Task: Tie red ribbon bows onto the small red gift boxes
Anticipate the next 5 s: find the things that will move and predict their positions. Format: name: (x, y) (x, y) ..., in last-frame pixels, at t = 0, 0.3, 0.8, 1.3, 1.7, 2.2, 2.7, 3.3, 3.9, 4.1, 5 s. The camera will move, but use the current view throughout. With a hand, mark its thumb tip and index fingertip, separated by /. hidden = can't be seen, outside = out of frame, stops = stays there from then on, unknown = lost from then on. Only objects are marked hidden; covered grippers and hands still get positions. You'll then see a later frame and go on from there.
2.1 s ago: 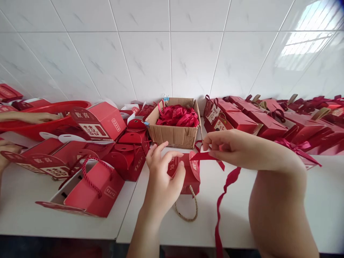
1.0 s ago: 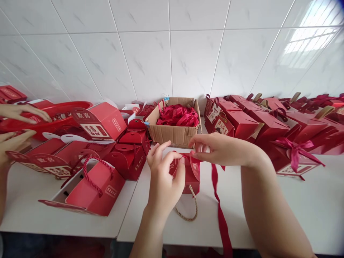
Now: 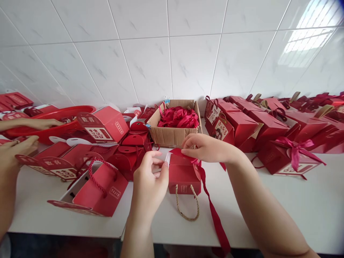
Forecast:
small red gift box with gold rope handle: (184, 174) (184, 174) (184, 176) (184, 176) (180, 177) (180, 177) (180, 177) (180, 177) (179, 181) (179, 180) (188, 196)
red satin ribbon: (202, 174) (202, 175) (203, 178) (204, 181) (183, 160) (178, 165) (175, 165) (170, 164) (179, 162) (180, 161) (180, 166)
left hand: (168, 163)/(163, 156) (168, 161)/(163, 156) (169, 163)/(165, 156) (165, 155)/(166, 163) (137, 152)/(139, 160) (91, 163)/(96, 167) (88, 162)/(96, 167) (111, 156)/(114, 161) (166, 162)/(159, 168) (170, 162)/(160, 162) (140, 145)/(136, 139)
right hand: (183, 153)/(191, 160) (180, 157)/(186, 164) (174, 161)/(179, 166) (175, 154)/(176, 159) (209, 197)/(212, 188) (225, 186)/(222, 182) (253, 159)/(252, 160) (195, 165)/(196, 165) (198, 156)/(212, 165) (200, 155)/(215, 168) (238, 142)/(237, 148)

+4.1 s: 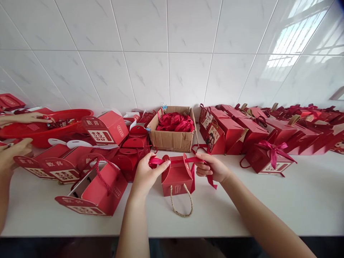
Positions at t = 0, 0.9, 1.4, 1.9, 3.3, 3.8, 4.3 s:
small red gift box with gold rope handle: (178, 177) (187, 188) stops
red satin ribbon: (179, 161) (180, 163) (182, 164) (161, 168) (188, 150) (188, 149) (191, 147)
left hand: (170, 161)/(161, 162) (147, 144)/(143, 140) (127, 116)/(130, 126) (125, 106)/(136, 115) (200, 103)/(188, 106) (197, 99)/(186, 102) (208, 103)/(196, 103)
right hand: (196, 155)/(209, 167) (227, 143)/(226, 148) (227, 145)/(228, 145) (221, 141)/(216, 136) (233, 110)/(227, 114) (227, 110)/(223, 115) (221, 107)/(220, 114)

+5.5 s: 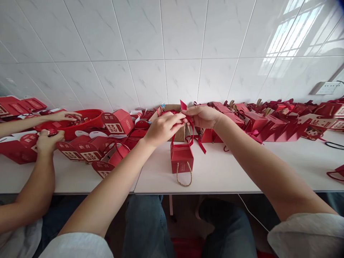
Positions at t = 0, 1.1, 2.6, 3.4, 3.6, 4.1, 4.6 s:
red satin ribbon: (189, 125) (178, 125) (181, 151) (179, 148) (180, 145) (180, 145) (182, 148)
left hand: (184, 126)/(186, 122) (182, 112)/(181, 111) (161, 147)/(159, 152) (167, 112)/(167, 112) (177, 107)/(178, 107) (178, 106)/(178, 107) (178, 150)/(175, 148)
right hand: (182, 112)/(182, 115) (183, 120)/(175, 120) (217, 149)/(218, 150) (209, 114)/(211, 116) (189, 104)/(190, 109) (183, 103)/(182, 108) (183, 145)/(184, 137)

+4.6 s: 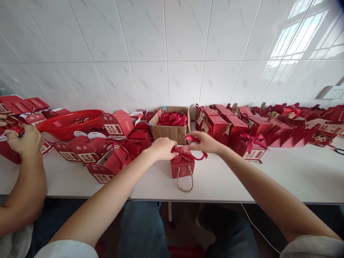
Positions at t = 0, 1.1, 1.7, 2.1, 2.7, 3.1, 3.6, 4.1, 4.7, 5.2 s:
red satin ribbon: (183, 152) (180, 154) (181, 155) (180, 155) (181, 157) (181, 156) (178, 153) (175, 147) (177, 145) (179, 152)
left hand: (179, 154)/(175, 152) (175, 153)/(173, 157) (171, 154)/(172, 156) (175, 151)/(172, 153) (173, 152)/(175, 156) (172, 154)/(173, 155) (162, 135)/(160, 128) (174, 105)/(176, 114) (183, 95)/(192, 108) (162, 141)/(158, 138)
right hand: (185, 149)/(185, 140) (184, 157)/(184, 150) (194, 155)/(197, 157) (193, 158)/(200, 163) (189, 165)/(192, 168) (194, 163)/(195, 165) (214, 124)/(200, 124) (186, 109)/(186, 106) (183, 106)/(186, 103) (204, 134)/(204, 131)

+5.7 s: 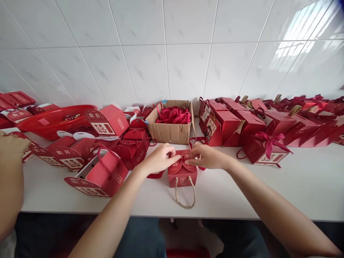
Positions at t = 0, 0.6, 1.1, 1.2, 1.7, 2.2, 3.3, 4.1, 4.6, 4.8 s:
small red gift box with gold rope handle: (182, 170) (179, 162) (180, 162) (179, 163) (180, 164) stops
red satin ribbon: (182, 160) (180, 158) (183, 156) (185, 154) (186, 149) (183, 150) (182, 153) (177, 156) stops
left hand: (180, 156)/(171, 160) (175, 155)/(166, 161) (176, 156)/(170, 163) (177, 156)/(170, 163) (178, 156)/(171, 163) (184, 144)/(183, 147) (175, 158)/(168, 159) (170, 163)/(172, 168) (171, 158)/(164, 172) (182, 159)/(180, 171)
right hand: (184, 161)/(197, 163) (191, 161)/(201, 161) (191, 151)/(193, 157) (191, 152)/(189, 154) (189, 150)/(184, 142) (187, 152)/(189, 148) (184, 154)/(182, 156) (182, 156)/(177, 154) stops

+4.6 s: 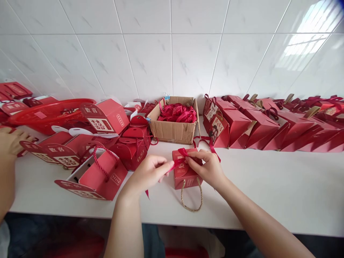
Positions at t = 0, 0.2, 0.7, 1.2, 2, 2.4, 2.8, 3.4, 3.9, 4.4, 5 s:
small red gift box with gold rope handle: (186, 171) (188, 174) (190, 171) (187, 172) (184, 172) (185, 173) (186, 172) (186, 177) (186, 180) stops
red satin ribbon: (182, 156) (183, 156) (188, 153) (188, 151) (184, 151) (186, 153) (185, 154) (186, 159) (187, 162) (187, 163) (186, 165)
left hand: (176, 162)/(168, 177) (190, 164)/(187, 178) (191, 136)/(191, 132) (187, 155)/(184, 157) (185, 157)/(186, 154) (181, 156)/(184, 151) (181, 156)/(181, 152) (181, 163)/(184, 163) (180, 164)/(183, 165) (180, 165)/(183, 165) (181, 165)/(183, 167)
right hand: (188, 159)/(182, 156) (187, 159)/(180, 156) (188, 156)/(197, 170) (189, 155)/(192, 156) (188, 161)/(183, 155) (189, 159)/(186, 160) (187, 157)/(185, 165) (193, 155)/(193, 156) (197, 158)/(190, 153) (198, 156)/(192, 149) (191, 159)/(184, 156)

